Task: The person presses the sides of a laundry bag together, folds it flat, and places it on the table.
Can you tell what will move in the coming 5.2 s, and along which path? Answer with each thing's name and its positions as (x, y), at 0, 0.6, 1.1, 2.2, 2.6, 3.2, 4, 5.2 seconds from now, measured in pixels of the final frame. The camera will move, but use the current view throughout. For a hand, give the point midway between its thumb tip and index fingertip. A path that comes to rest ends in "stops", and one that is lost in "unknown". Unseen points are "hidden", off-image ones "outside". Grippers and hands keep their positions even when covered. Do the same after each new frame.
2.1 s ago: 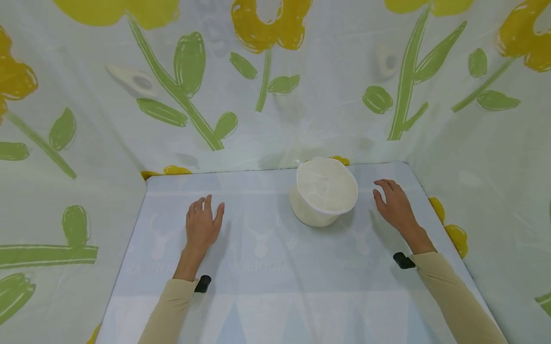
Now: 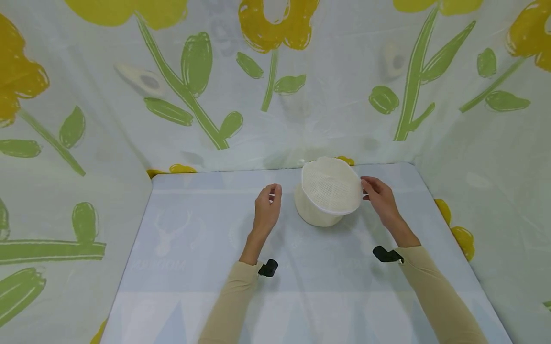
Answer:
round white mesh laundry bag: (329, 191) (326, 191) (325, 191) (314, 200) (307, 205) (296, 214) (289, 221) (289, 225)
left hand: (279, 187) (293, 187) (297, 188) (283, 198) (275, 204) (265, 213) (258, 218) (259, 222)
right hand: (361, 179) (356, 180) (354, 181) (343, 191) (336, 195) (327, 203) (319, 211) (316, 218)

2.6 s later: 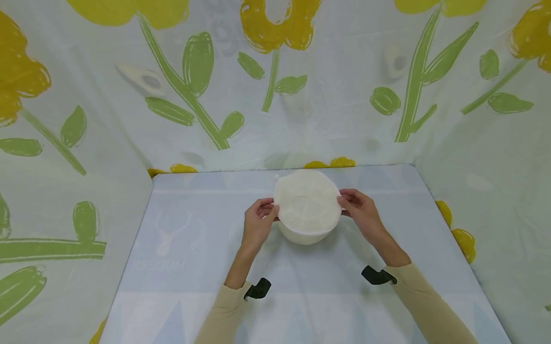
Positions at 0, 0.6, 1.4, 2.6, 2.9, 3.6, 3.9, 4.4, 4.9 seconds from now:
round white mesh laundry bag: (307, 205) (297, 215) (290, 221) (289, 226) stops
left hand: (276, 204) (265, 213) (258, 219) (259, 223) (260, 224) (260, 228) (261, 226) (269, 228) (275, 232)
right hand: (337, 196) (327, 204) (319, 212) (316, 218) (315, 221) (314, 223) (314, 221) (307, 225) (302, 227)

